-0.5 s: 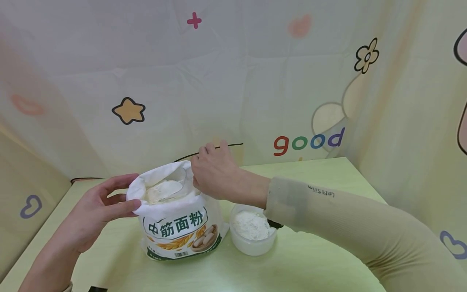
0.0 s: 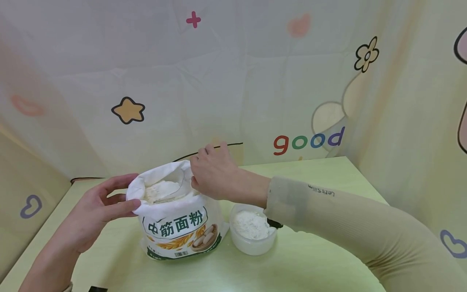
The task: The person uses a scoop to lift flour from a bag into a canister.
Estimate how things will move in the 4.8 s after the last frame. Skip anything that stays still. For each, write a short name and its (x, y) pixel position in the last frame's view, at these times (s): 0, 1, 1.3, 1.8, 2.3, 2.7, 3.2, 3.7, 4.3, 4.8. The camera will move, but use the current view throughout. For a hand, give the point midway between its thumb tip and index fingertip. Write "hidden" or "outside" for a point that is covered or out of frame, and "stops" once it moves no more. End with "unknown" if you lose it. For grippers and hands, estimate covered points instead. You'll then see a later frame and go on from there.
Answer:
clear plastic scoop: (176, 185) (177, 186) (179, 184) (182, 180) (185, 178) (187, 175) (190, 173) (193, 173) (198, 171) (202, 171)
right hand: (203, 171) (209, 171) (211, 170) (214, 167) (216, 166) (217, 164) (222, 164) (226, 163) (231, 163) (234, 163)

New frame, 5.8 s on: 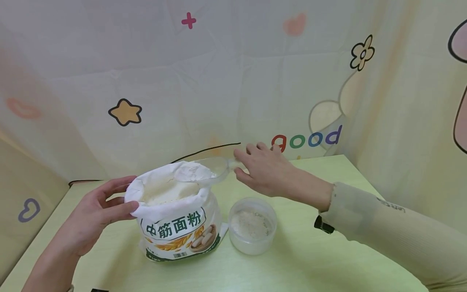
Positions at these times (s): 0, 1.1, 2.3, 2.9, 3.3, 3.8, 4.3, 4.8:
clear plastic scoop: (207, 171) (223, 167) (244, 177) (250, 180) (255, 186) (261, 191) (263, 193) (265, 196)
right hand: (240, 164) (255, 163) (273, 174) (279, 177) (282, 182) (287, 185) (289, 187) (290, 188)

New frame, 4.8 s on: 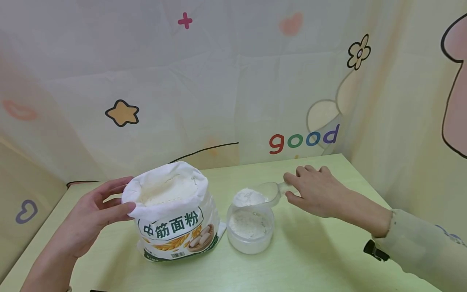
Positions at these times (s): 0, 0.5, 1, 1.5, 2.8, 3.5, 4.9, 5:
clear plastic scoop: (262, 195) (265, 198) (266, 200) (265, 201) (263, 203) stops

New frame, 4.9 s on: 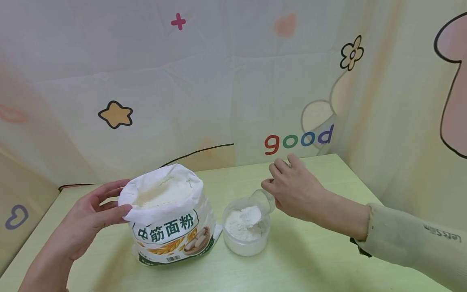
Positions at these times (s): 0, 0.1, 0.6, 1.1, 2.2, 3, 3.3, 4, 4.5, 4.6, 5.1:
clear plastic scoop: (259, 207) (259, 208) (259, 209) (260, 205) (255, 194) (247, 184) (243, 178) (222, 167) (200, 173) (197, 174) (192, 177)
right hand: (276, 188) (276, 189) (277, 188) (277, 187) (276, 178) (274, 169) (270, 164) (253, 155) (231, 155) (228, 155) (217, 155)

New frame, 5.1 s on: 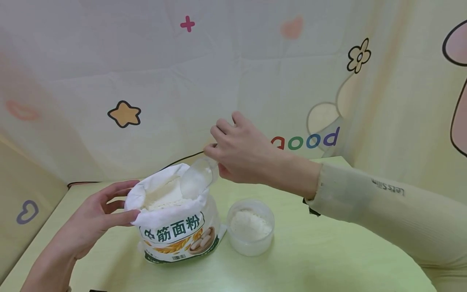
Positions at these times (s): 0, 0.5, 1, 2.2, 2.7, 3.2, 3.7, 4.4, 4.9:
clear plastic scoop: (198, 176) (195, 180) (188, 184) (175, 192) stops
right hand: (224, 155) (218, 159) (211, 166) (196, 178) (193, 181) stops

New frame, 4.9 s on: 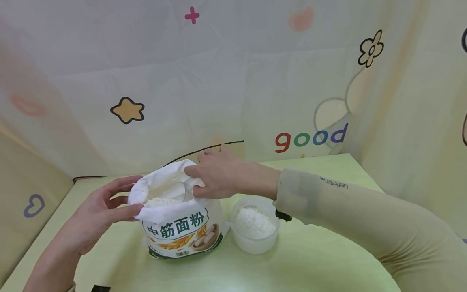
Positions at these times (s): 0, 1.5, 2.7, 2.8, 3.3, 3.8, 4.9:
clear plastic scoop: (177, 191) (178, 189) (182, 187) (183, 186) (185, 182) (189, 178) (200, 171)
right hand: (200, 181) (205, 177) (214, 173) (215, 172) (217, 168) (221, 165) (232, 160)

